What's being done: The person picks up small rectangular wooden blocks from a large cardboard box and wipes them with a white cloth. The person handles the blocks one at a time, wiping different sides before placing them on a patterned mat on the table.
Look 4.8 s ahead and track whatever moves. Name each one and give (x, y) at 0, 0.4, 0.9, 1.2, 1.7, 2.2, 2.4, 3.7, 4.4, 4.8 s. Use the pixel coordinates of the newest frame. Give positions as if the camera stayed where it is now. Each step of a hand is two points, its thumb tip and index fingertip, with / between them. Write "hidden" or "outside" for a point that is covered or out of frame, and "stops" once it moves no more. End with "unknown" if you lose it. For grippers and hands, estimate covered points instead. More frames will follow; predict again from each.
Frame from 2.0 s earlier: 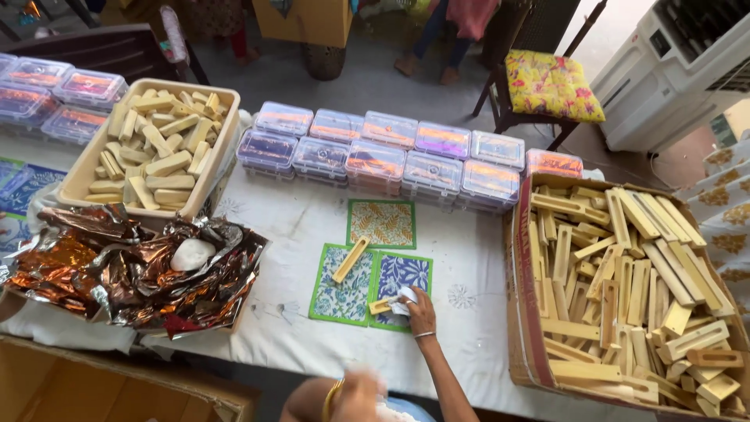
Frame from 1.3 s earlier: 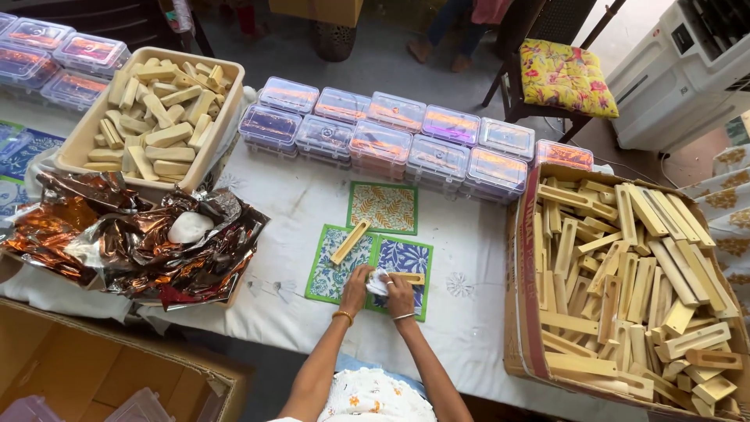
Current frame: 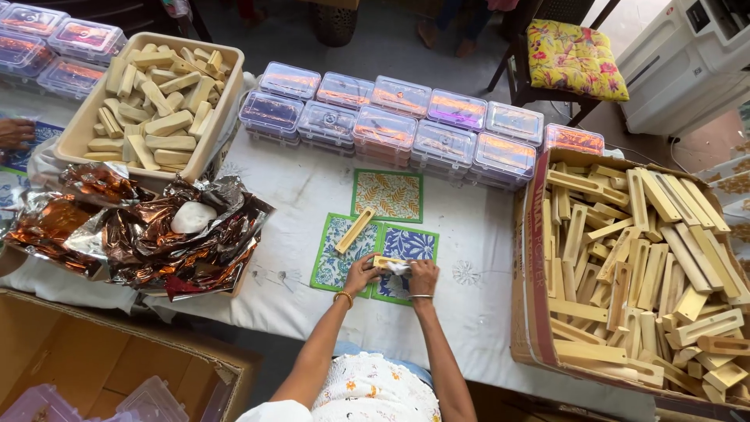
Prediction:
white cloth: (398, 268) (400, 270) (381, 269) (389, 273) (391, 275) (415, 275) (395, 273) (419, 275) (419, 272) (388, 274)
right hand: (416, 266)/(410, 261) (409, 270)/(404, 263) (398, 271)/(390, 261) (403, 276)/(393, 270) (405, 273)/(399, 266) (432, 275)/(418, 268) (408, 272)/(401, 266) (431, 274)/(420, 266) (430, 274)/(420, 265) (396, 276)/(387, 265)

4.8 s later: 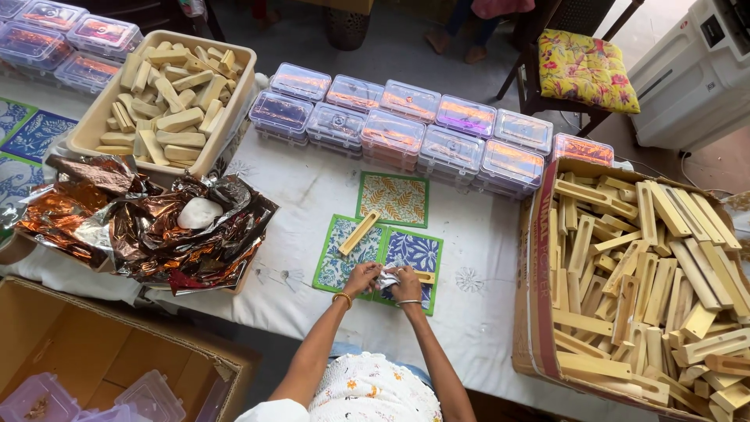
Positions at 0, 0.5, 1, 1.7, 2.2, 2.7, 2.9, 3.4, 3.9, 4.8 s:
slotted wooden block: (408, 275) (397, 262) (396, 261) (398, 259) (405, 259) (398, 261) (404, 257) (400, 261) (405, 257) (406, 254)
white cloth: (388, 279) (410, 255) (408, 252) (414, 246) (380, 267) (411, 249) (382, 263) (418, 246) (380, 263) (381, 263)
left hand: (382, 266)/(385, 268) (377, 260)/(379, 269) (376, 260)/(379, 271) (375, 257)/(377, 271) (372, 254)/(379, 269) (376, 259)/(380, 270) (375, 256)/(380, 268) (379, 260)/(385, 268) (370, 253)/(382, 264) (377, 257)/(383, 264)
right hand: (397, 281)/(387, 270) (418, 267)/(412, 246) (416, 268)/(410, 242) (419, 255)/(419, 237) (381, 281)/(380, 267) (402, 256)/(411, 240) (377, 273)/(380, 261) (416, 251)/(421, 239) (382, 275)/(378, 264) (376, 275)/(376, 263)

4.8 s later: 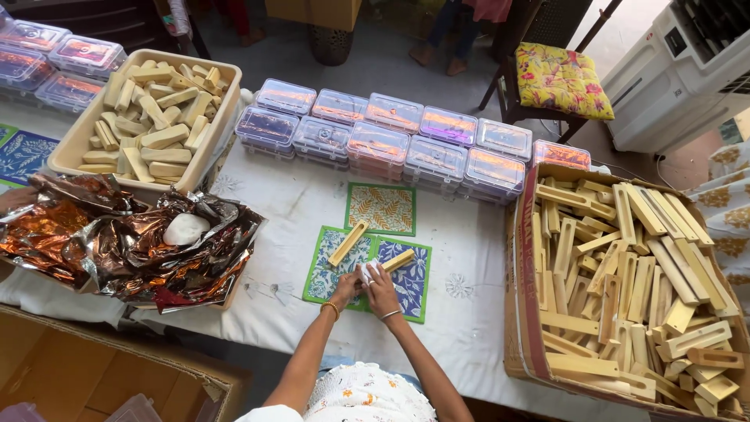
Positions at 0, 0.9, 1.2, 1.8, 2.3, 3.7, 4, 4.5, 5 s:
slotted wooden block: (393, 263) (391, 268) (387, 272) (391, 271) (395, 270) (393, 271) (396, 271) (393, 269) (405, 288)
white cloth: (368, 272) (381, 270) (407, 258) (396, 261) (368, 273) (401, 259) (394, 264) (385, 272) (421, 275)
left hand: (364, 266)/(371, 273) (369, 278)/(372, 271) (371, 282)/(371, 269) (365, 271)/(370, 271) (357, 261)/(369, 269) (376, 284)/(371, 268) (378, 285)/(373, 271) (393, 285)/(391, 279) (399, 285)/(402, 291)
right hand: (364, 284)/(364, 273) (378, 275)/(376, 266) (402, 263)/(405, 251) (393, 269)/(389, 256) (365, 285)/(360, 267) (392, 270)/(393, 253) (389, 275)/(388, 257) (392, 269)/(385, 263) (422, 266)/(417, 265)

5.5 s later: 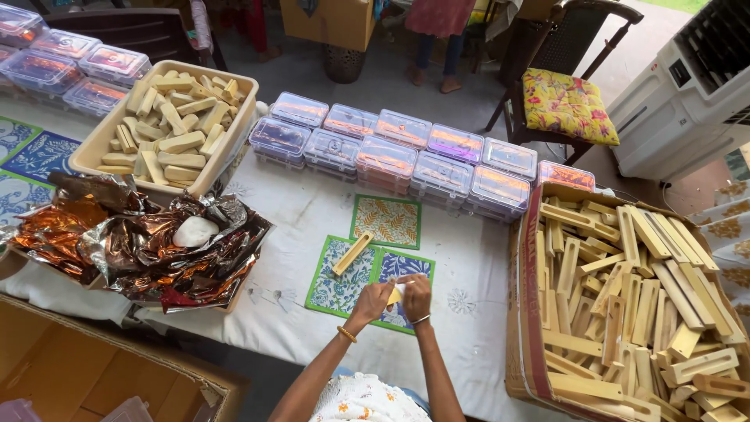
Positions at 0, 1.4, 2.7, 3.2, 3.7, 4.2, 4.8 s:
slotted wooden block: (396, 294) (418, 298) (422, 285) (418, 297) (419, 302) (425, 281) (416, 277)
white cloth: (404, 282) (441, 290) (411, 293) (426, 288) (442, 293) (414, 294) (403, 300)
left hand: (392, 277)/(392, 300) (413, 298)/(405, 299) (404, 295)/(404, 313) (403, 302)/(400, 320) (412, 313)/(398, 308) (409, 293)/(399, 325) (393, 285)/(399, 308)
right hand: (409, 279)/(400, 284) (440, 274)/(435, 287) (414, 269)/(415, 275) (429, 271)/(428, 277) (457, 272)/(447, 282) (420, 270)/(417, 280) (411, 267)/(410, 275)

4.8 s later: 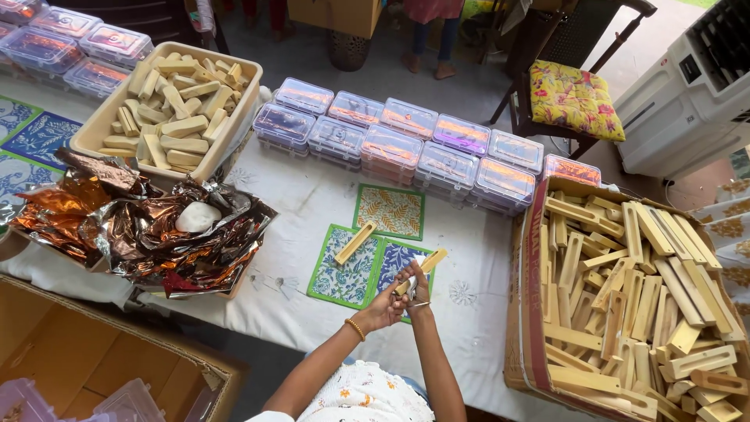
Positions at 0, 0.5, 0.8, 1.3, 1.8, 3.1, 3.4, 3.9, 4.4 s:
slotted wooden block: (421, 271) (415, 290) (419, 280) (421, 302) (410, 302) (415, 276) (390, 294) (387, 292) (384, 287)
white cloth: (407, 293) (430, 280) (413, 285) (442, 292) (428, 294) (409, 303) (407, 312) (401, 302) (394, 290)
left hand: (398, 278)/(403, 301) (409, 305)/(392, 311) (408, 300)/(394, 312) (405, 302)/(405, 331) (403, 309)/(397, 329) (394, 289)/(381, 290) (383, 292)/(391, 278) (383, 293)/(382, 278) (384, 288)/(377, 275)
right hand: (416, 261)/(415, 269) (437, 262)/(433, 273) (412, 267)/(412, 274) (466, 273)/(454, 278) (438, 271)/(436, 282) (396, 285)/(400, 290) (385, 318)/(389, 310) (388, 315)/(398, 301) (383, 304)/(395, 282)

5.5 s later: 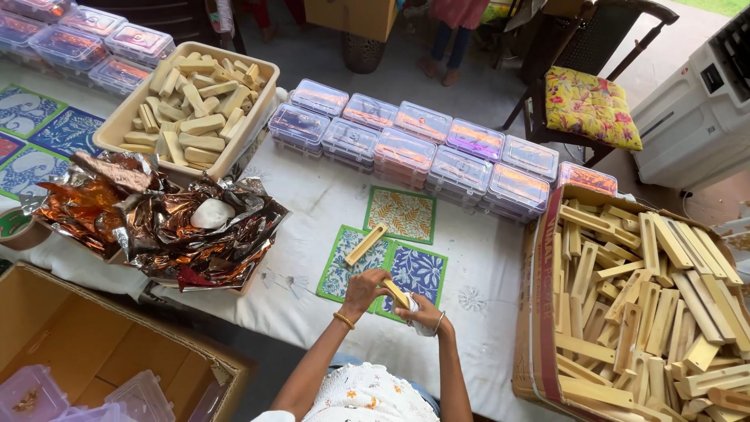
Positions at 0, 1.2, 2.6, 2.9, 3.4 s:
slotted wooden block: (396, 293) (409, 283) (414, 304) stops
white cloth: (418, 315) (439, 282) (447, 297) (435, 300) (433, 300)
left hand: (394, 295)/(390, 279) (401, 281)/(389, 275) (403, 302)/(410, 321) (400, 300)/(391, 302) (397, 296)/(402, 312)
right hand: (395, 311)/(398, 303) (440, 271)/(436, 272) (465, 274)/(455, 289) (442, 274)/(436, 285) (438, 278)/(432, 287)

